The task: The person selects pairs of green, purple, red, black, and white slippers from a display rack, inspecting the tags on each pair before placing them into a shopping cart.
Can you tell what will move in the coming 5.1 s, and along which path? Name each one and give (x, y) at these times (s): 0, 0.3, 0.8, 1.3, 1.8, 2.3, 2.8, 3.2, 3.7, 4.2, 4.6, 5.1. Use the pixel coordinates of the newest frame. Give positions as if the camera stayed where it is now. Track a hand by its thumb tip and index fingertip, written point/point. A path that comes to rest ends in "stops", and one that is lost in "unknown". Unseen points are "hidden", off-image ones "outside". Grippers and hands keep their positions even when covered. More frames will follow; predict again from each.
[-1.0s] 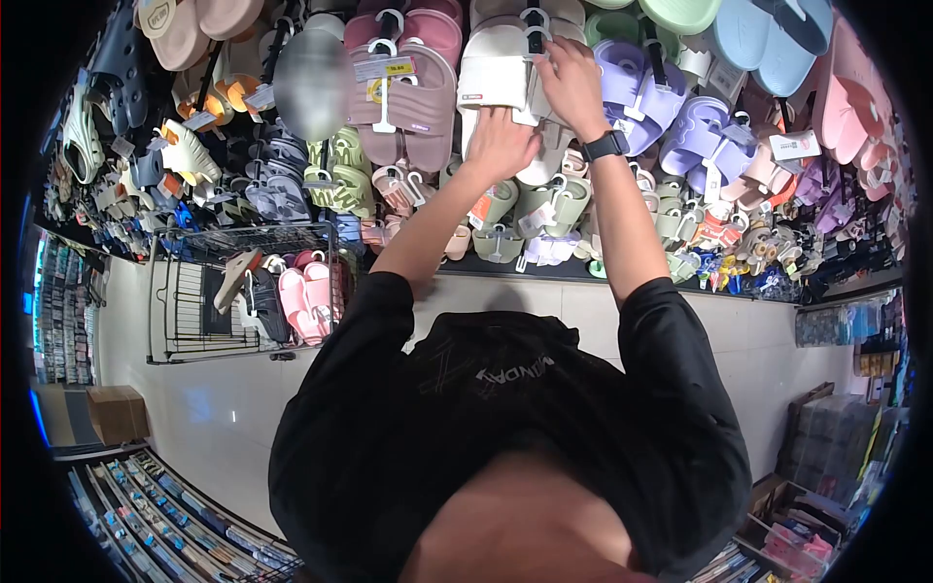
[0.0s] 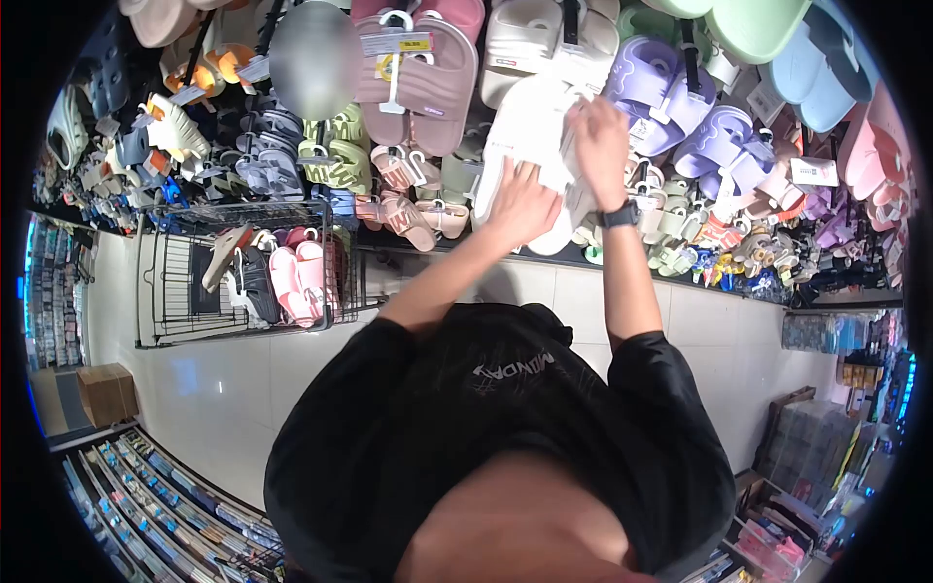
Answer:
pair of white slippers: (536, 160) (516, 230) (469, 213) (487, 237) (519, 252) (540, 383) (525, 403) (440, 364) (355, 361) (359, 363) (340, 347) (274, 306)
left hand: (557, 202)/(552, 181) (520, 259)/(521, 240) (446, 243)/(437, 215) (475, 247)/(481, 240) (521, 271)/(518, 263) (532, 416)/(531, 397) (509, 444)/(513, 423) (435, 412)/(442, 376) (368, 389)/(364, 354) (385, 411)/(374, 374) (366, 389)/(351, 351) (295, 343)/(285, 313)
right hand: (573, 111)/(581, 101) (579, 221)/(577, 209) (484, 270)/(482, 234) (506, 272)/(510, 248) (509, 317)/(521, 286) (531, 412)/(550, 393) (514, 436)/(526, 421) (438, 411)/(436, 408) (385, 419)/(383, 418) (420, 422)/(417, 416) (385, 403)/(389, 377) (300, 360)/(297, 350)

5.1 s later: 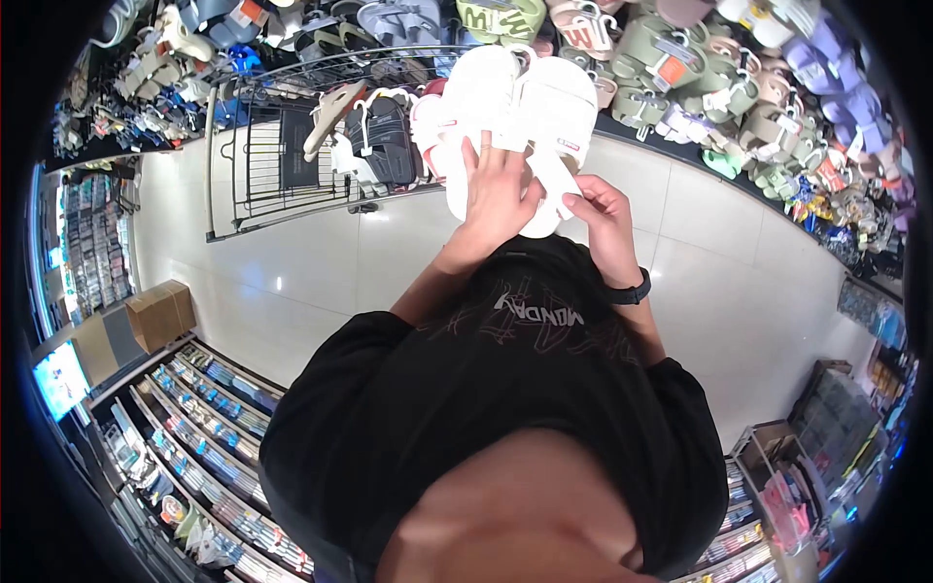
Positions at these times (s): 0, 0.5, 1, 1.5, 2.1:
pair of white slippers: (518, 131) (448, 95) (490, 129) (437, 190) (379, 113)
left hand: (534, 183)/(526, 143) (478, 144)/(460, 104) (520, 174)/(492, 135) (472, 210)/(442, 195) (400, 137)/(382, 117)
right hand: (566, 199)/(561, 186) (513, 142)/(510, 129) (557, 177)/(544, 173) (538, 184)/(531, 167) (499, 195)/(503, 176)

